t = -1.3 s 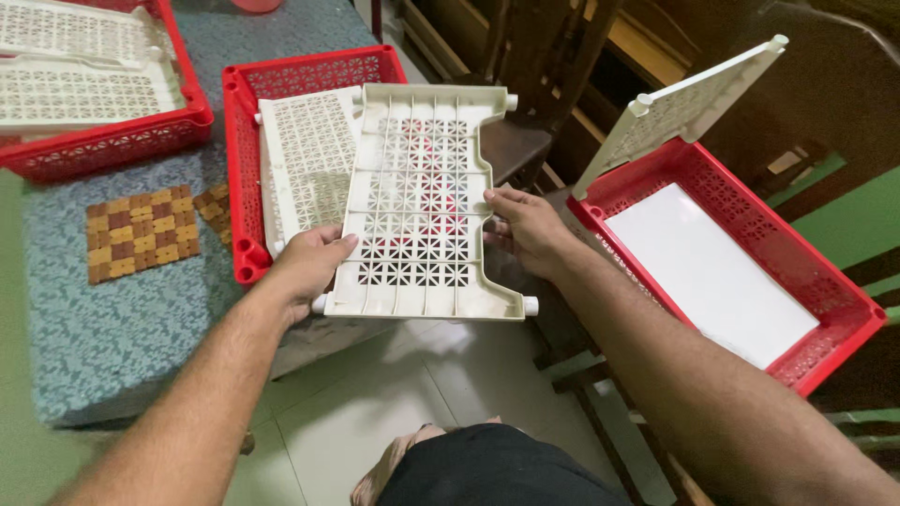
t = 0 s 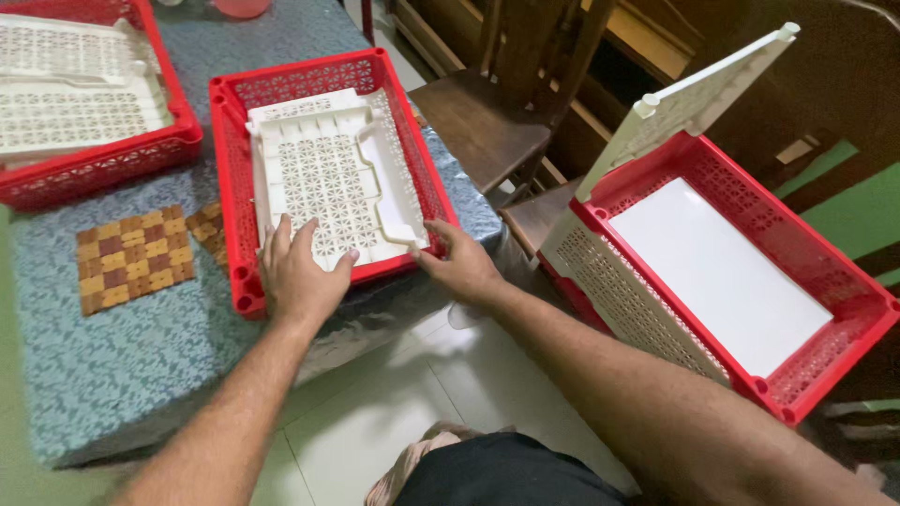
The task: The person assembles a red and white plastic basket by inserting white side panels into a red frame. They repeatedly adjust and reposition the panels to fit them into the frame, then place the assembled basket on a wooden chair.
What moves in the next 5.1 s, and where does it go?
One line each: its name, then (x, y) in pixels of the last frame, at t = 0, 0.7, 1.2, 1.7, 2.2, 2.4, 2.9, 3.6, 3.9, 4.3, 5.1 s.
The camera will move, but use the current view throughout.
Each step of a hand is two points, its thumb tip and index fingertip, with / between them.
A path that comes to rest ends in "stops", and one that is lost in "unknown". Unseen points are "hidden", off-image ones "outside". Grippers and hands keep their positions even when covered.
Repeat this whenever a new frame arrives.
white perforated plastic side panel: (326, 190) (313, 208) stops
white perforated plastic side panel: (685, 104) (685, 104) (685, 104) (689, 116) (688, 115) (701, 99) (695, 103) (732, 68) (728, 74) (662, 126) (678, 102)
left hand: (351, 255)/(312, 220) (575, 266)/(555, 235) (609, 240)/(575, 227) (603, 212)/(589, 201) (604, 191)/(597, 197) (615, 193)/(606, 197) (618, 185)/(602, 192) (658, 140)/(655, 115) (726, 73)/(711, 72) (795, 57)/(805, 49) (780, 51)/(788, 51)
right hand: (418, 257)/(432, 228) (605, 282)/(606, 267) (636, 253)/(629, 251) (606, 232)/(620, 214) (597, 221)/(599, 223) (595, 218)/(595, 215) (597, 224)/(600, 225) (638, 211)/(635, 212) (714, 162)/(710, 165) (736, 135)/(751, 133) (726, 136)/(722, 135)

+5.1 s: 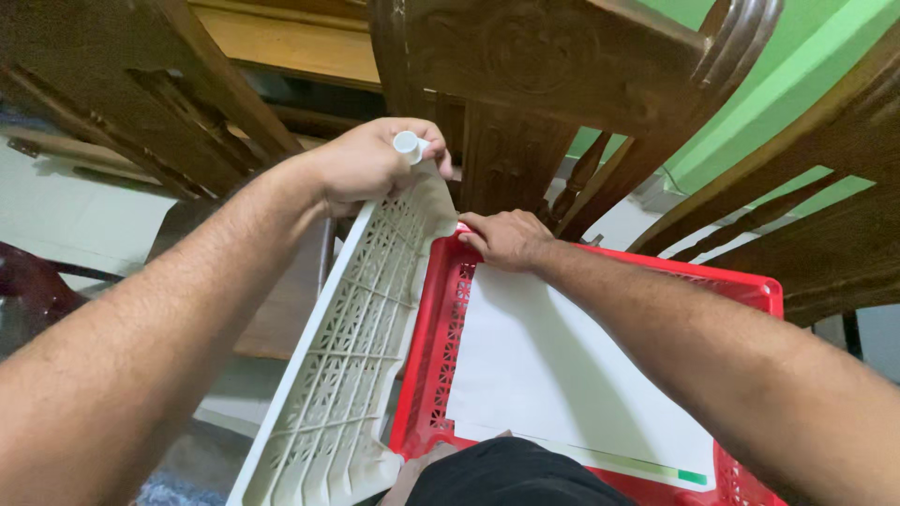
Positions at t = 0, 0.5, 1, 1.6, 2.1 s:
white perforated plastic side panel: (349, 337) (334, 329) (359, 276) (338, 289) (379, 316)
left hand: (430, 165)/(439, 163) (452, 175)/(449, 187) (463, 209)/(468, 128) (452, 308)/(429, 306) (453, 263)/(447, 252)
right hand: (462, 237)/(460, 221) (470, 235)/(458, 219) (453, 219)/(445, 211) (444, 224)/(419, 185) (465, 159)/(431, 169)

